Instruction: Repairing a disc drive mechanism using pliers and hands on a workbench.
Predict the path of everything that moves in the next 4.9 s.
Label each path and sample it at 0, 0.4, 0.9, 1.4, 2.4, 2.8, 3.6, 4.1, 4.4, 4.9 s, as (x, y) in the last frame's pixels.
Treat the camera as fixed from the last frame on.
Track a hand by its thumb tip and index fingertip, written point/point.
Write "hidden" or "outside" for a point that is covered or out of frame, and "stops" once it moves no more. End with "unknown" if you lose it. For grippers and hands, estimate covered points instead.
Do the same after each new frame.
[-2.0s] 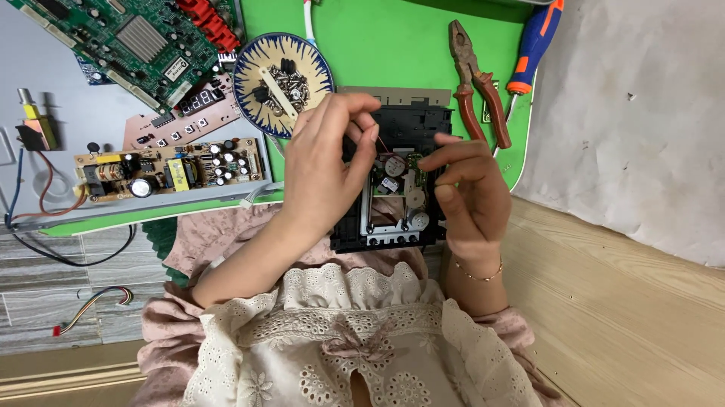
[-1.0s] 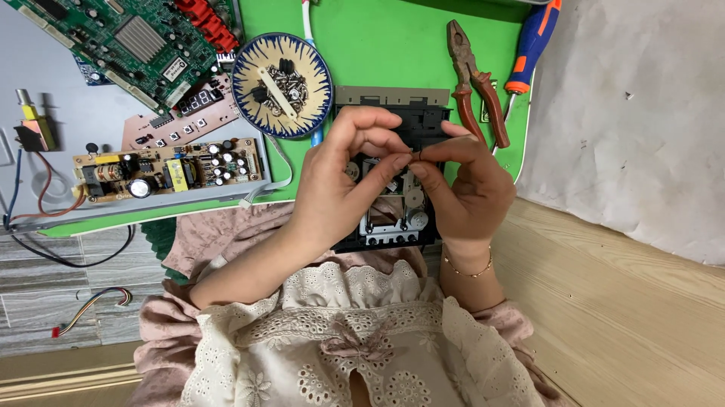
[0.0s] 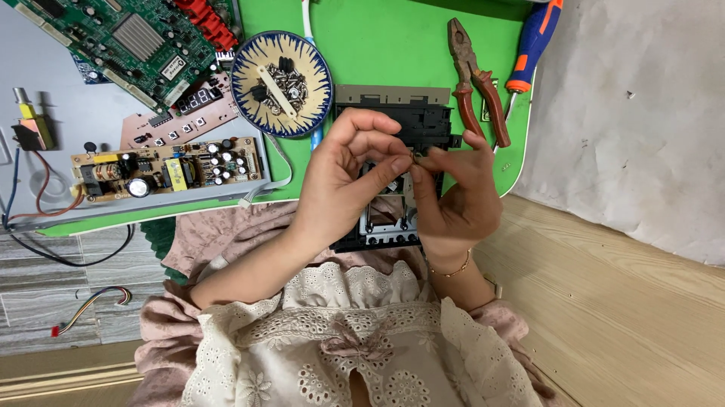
thin red and black motor wires: (412, 158) (414, 161) (413, 174) (413, 185) (412, 182) (411, 186) (406, 177) stops
left hand: (407, 163)/(395, 125) (410, 165)/(397, 126) (408, 180)/(398, 145) (408, 191)/(408, 155) (401, 190)/(396, 183) (400, 195)/(397, 189) (400, 183)/(398, 179) (401, 176)/(400, 170) (398, 179)/(399, 173) (397, 183)/(394, 179)
right hand: (413, 157)/(429, 152) (409, 159)/(443, 170) (413, 183)/(421, 158) (412, 179)/(419, 183) (420, 180)/(428, 167) (416, 179)/(416, 183) (404, 193)/(415, 173) (402, 171)/(410, 176) (404, 167)/(410, 171) (405, 179)/(412, 174)

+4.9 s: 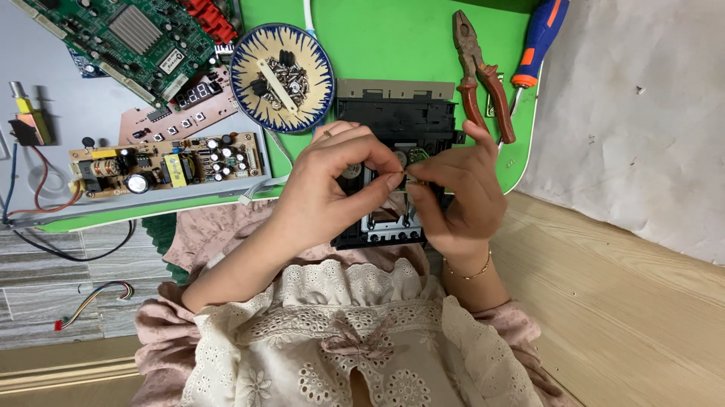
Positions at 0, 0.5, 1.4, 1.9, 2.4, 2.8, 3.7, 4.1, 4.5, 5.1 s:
red-handled pliers: (476, 70) (472, 75) (553, 121) (470, 186) (451, 208) (453, 210) (448, 229) (435, 250) (471, 227) (446, 193)
thin red and black motor wires: (404, 174) (393, 169) (395, 166) (389, 169) (399, 188) (398, 189) hidden hidden (389, 188) (395, 193)
left hand: (397, 181)/(395, 176) (389, 176)/(387, 170) (385, 175)/(384, 172) (380, 177)/(380, 172) (388, 197)/(388, 192) (384, 197)/(386, 191) (379, 210)/(384, 201) (381, 202)/(391, 192) (373, 198)/(372, 192) (383, 202)/(382, 198)
right hand: (406, 177)/(413, 171) (473, 139)/(486, 113) (522, 187)/(537, 117) (477, 219)/(504, 229) (470, 237)/(457, 218) (469, 242)/(485, 240) (471, 249)/(470, 264) (459, 254)/(472, 282) (477, 269)/(469, 280) (475, 192)/(470, 174)

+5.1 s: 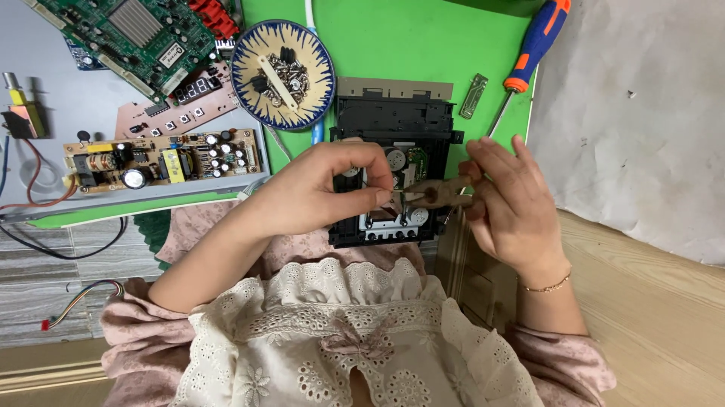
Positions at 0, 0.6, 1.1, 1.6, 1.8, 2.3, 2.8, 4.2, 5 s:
red-handled pliers: (446, 192) (446, 191) (445, 193) (445, 206) (455, 220) (442, 247) (449, 243) (446, 185) (447, 190)
right hand: (474, 192)/(469, 174) (473, 187)/(466, 163) (480, 193)/(484, 192) (477, 214)/(468, 203) (476, 239)/(486, 242) (474, 264)/(476, 267) (468, 285)/(436, 293) (475, 180)/(475, 150) (487, 186)/(487, 183)

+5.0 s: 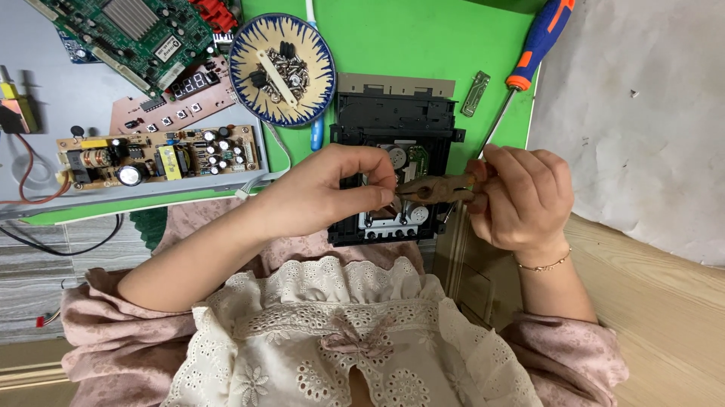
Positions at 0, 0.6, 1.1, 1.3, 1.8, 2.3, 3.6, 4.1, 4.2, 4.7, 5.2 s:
red-handled pliers: (445, 189) (446, 199) (451, 225) (438, 240) (426, 246) (457, 211) (442, 203) (443, 223) (441, 230) (499, 180) (474, 75)
thin red and black motor wires: (397, 193) (398, 197) hidden hidden hidden (391, 187) (369, 136) (375, 134) (376, 134) (383, 164) (379, 151)
left hand: (388, 199)/(386, 205) (386, 201)/(386, 196) (387, 208)/(388, 204) (384, 214)/(389, 213) (390, 207)/(389, 199) (377, 193)/(374, 192) (393, 185)/(390, 180) (386, 186)/(393, 182) (384, 186)/(391, 182) (376, 173)/(374, 174) (370, 164)/(367, 161)
right hand: (485, 185)/(485, 182) (476, 204)/(473, 191) (464, 244)/(464, 248) (465, 258)/(474, 262) (459, 276)/(449, 287) (444, 245)/(458, 246) (454, 215)/(467, 210) (452, 251)/(436, 254) (459, 247)/(463, 274) (509, 211)/(491, 221) (467, 106)/(492, 98)

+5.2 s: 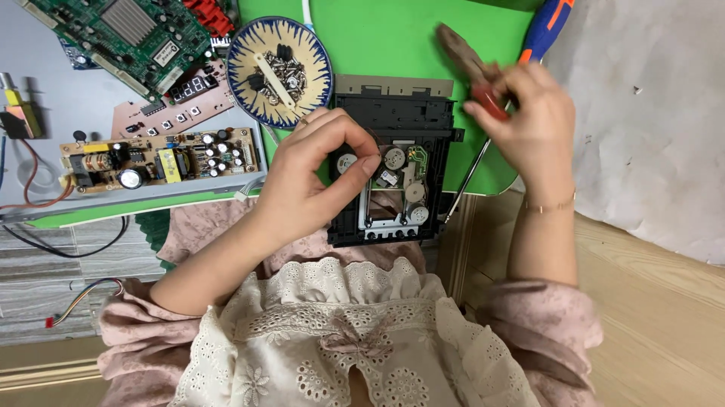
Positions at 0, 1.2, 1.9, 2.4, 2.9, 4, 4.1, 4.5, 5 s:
red-handled pliers: (475, 75) (432, 31) stops
thin red and black motor wires: (379, 153) (394, 170) (394, 173) (392, 182) (401, 178) (381, 137) (382, 141) (393, 164) (394, 167)
left hand: (371, 165)/(367, 162) (382, 179)/(381, 178) (383, 175)/(377, 173) (376, 195)/(377, 190) (394, 181)/(392, 180) (380, 169)/(374, 170) (380, 171)/(375, 167) (384, 172)/(379, 166) (379, 173)/(378, 172)
right hand: (468, 106)/(493, 98) (410, 161)/(399, 164) (411, 174)/(423, 166) (408, 176)/(400, 179) (407, 191)/(410, 190) (395, 185)/(414, 159) (382, 181)/(407, 159) (398, 163)/(409, 155) (398, 168)/(406, 165)

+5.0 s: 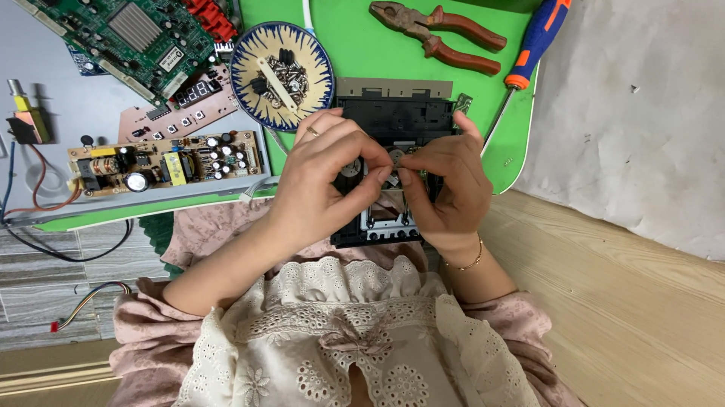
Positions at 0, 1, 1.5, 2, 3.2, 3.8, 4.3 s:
thin red and black motor wires: (395, 167) (394, 173) (393, 173) (391, 174) (399, 178) (402, 177) (407, 179)
left hand: (381, 173)/(379, 172) (382, 179)/(380, 175) (380, 182)/(378, 178) (380, 181)/(378, 177) (390, 181)/(388, 182) (390, 178)/(391, 176) (397, 185)/(394, 178)
right hand: (400, 168)/(407, 165) (395, 176)/(404, 168) (394, 173)/(402, 171) (393, 177)/(402, 171) (397, 186)/(408, 185) (398, 190)/(411, 184) (403, 181)/(412, 185)

